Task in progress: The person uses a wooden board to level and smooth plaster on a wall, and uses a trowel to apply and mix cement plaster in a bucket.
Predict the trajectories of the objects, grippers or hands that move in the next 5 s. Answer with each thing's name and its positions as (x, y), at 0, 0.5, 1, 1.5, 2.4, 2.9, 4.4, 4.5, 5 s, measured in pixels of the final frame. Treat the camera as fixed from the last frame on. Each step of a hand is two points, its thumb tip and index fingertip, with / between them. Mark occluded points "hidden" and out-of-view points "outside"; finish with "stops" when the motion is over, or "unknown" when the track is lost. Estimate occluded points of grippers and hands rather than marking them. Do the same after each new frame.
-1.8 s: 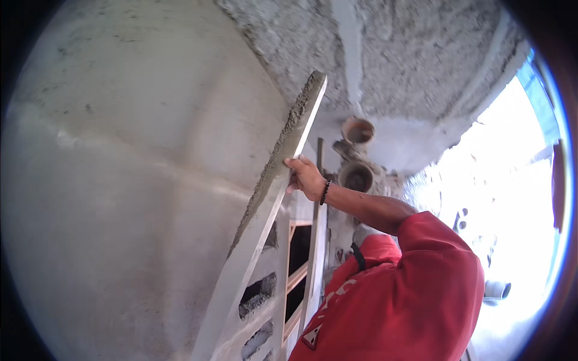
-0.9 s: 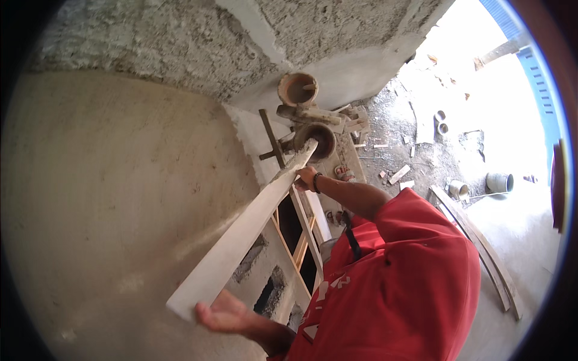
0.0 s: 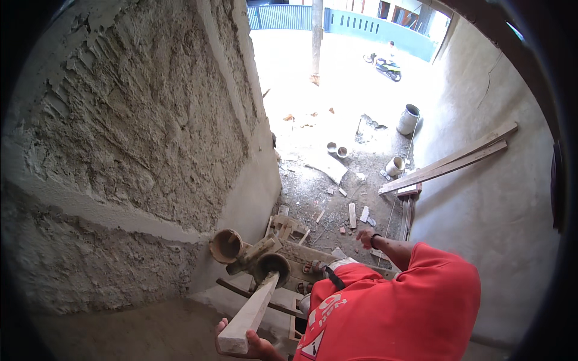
long wooden screed board: (255, 309) (251, 306) (244, 318) (246, 316) (238, 319) (227, 311) (233, 317) (227, 315) (235, 311)
trowel with wooden handle: (230, 240) (230, 240) (230, 240) (230, 240) (230, 240) (230, 240) (255, 253) (259, 261) (281, 298)
left hand: (250, 330)/(221, 331) (234, 316)/(208, 316) (231, 326)/(202, 331) (233, 326)/(207, 324) (241, 339)/(212, 339) outside outside outside (249, 359)/(235, 359)
right hand: (359, 238)/(355, 239) (356, 236)/(353, 237) (346, 243)/(346, 245) (344, 246)/(344, 246) (353, 245)/(348, 243) (294, 256)/(294, 256) (273, 258)/(273, 259) (280, 271)/(280, 269) (307, 299)/(298, 294)

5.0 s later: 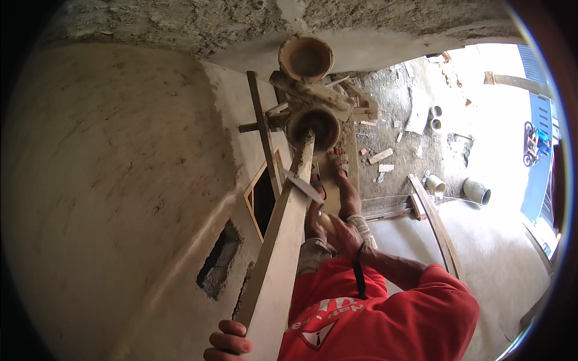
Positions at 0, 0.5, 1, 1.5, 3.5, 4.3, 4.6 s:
long wooden screed board: (285, 230) (279, 203) (259, 233) (265, 254) (227, 290) (248, 341) (231, 308)
trowel with wooden handle: (311, 195) (318, 137) (325, 150) (317, 157) (303, 69) (300, 91) (300, 91)
right hand: (330, 234)/(330, 218) (321, 155)/(325, 153) (335, 172)/(338, 161) (331, 179)/(331, 166) (314, 72)/(314, 74) (282, 173)/(269, 179) (219, 175)/(214, 180)

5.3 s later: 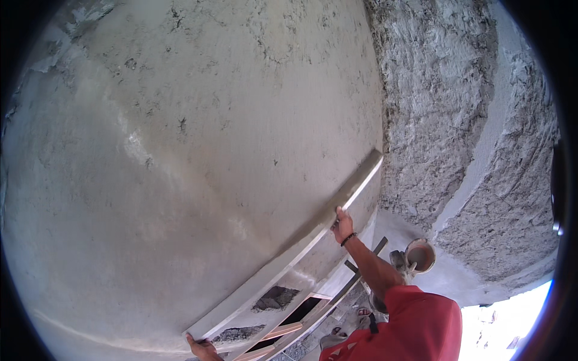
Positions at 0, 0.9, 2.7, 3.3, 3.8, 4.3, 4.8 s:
long wooden screed board: (289, 257) (269, 224) (180, 140) (178, 140) (163, 130) (197, 123) (189, 120)
left hand: (184, 336)/(188, 331) (165, 332)/(171, 332) (120, 315)/(128, 303) (146, 315)/(125, 313) (143, 325)/(129, 329) (145, 310)/(126, 312) (143, 312)/(129, 315)
right hand: (337, 207)/(334, 207) (322, 158)/(323, 158) outside/(301, 5) outside (217, 11)/(279, 1) outside/(324, 8) outside

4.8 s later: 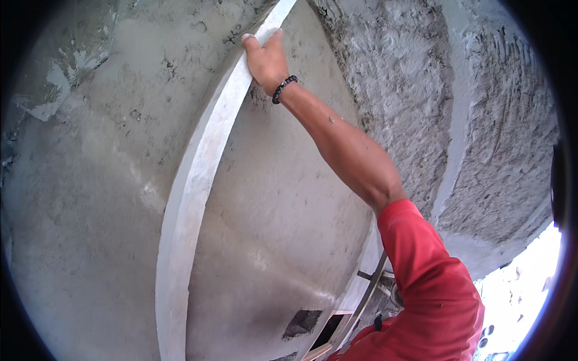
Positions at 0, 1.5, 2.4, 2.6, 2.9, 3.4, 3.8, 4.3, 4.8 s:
long wooden screed board: (201, 167) (228, 184) (292, 278) (297, 282) (297, 265) (230, 223) (140, 228) (123, 242) (100, 239)
right hand: (244, 38)/(280, 35) (276, 81)/(313, 77) (328, 214)/(344, 204) (332, 227)/(342, 219) (333, 207)/(342, 197) (269, 139)/(300, 121) (132, 155)/(195, 107) (94, 209)/(150, 146) (68, 225)/(120, 156)

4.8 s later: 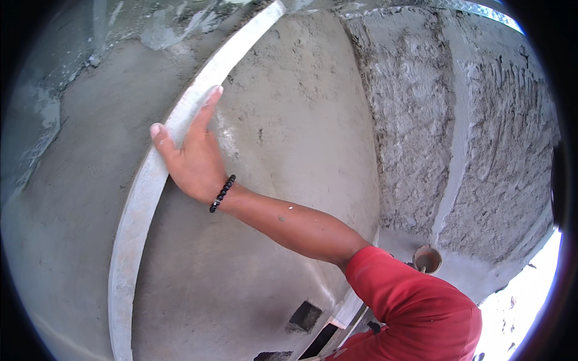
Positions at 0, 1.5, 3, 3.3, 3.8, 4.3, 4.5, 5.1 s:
long wooden screed board: (155, 171) (341, 289) (371, 311) (411, 260) (408, 263) (394, 283) (392, 284) (402, 268)
trowel with wooden handle: (424, 268) (424, 268) (424, 268) (424, 268) (424, 268) (423, 264) (425, 263) (417, 293)
left hand: outside outside (394, 281)/(370, 271) (402, 271)/(377, 259) (397, 263)/(375, 254) (376, 258)/(357, 250) (374, 258)/(355, 251) (396, 271)/(379, 254)
right hand: (159, 128)/(222, 96) (381, 247)/(392, 235) (398, 319)/(399, 317) (421, 316)/(421, 315) (426, 283)/(428, 281) (422, 267)/(423, 268) (424, 270)/(425, 267) (427, 309)/(429, 302)

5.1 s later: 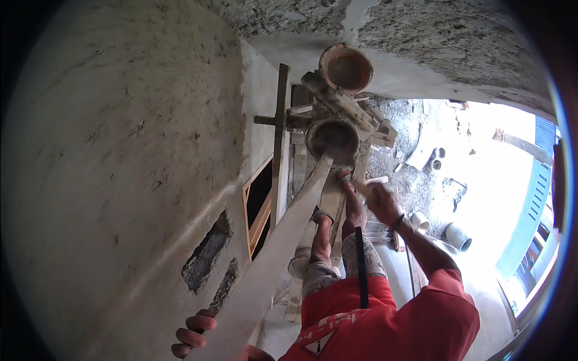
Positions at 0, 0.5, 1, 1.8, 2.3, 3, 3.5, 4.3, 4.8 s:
long wooden screed board: (278, 248) (291, 238) (279, 241) outside outside outside outside outside (258, 342)
trowel with wooden handle: (347, 173) (331, 173) (344, 159) (353, 159) (368, 177) (335, 184) (282, 217) (291, 220) (332, 234)
left hand: outside/(184, 349) outside/(207, 359) outside unknown
right hand: (370, 200)/(371, 185) (351, 204)/(347, 188) (353, 178)/(352, 164) (369, 164)/(365, 156) (386, 191)/(383, 179) (369, 187)/(361, 173) (315, 213)/(307, 203) (327, 226)/(315, 209) (362, 239)/(364, 232)

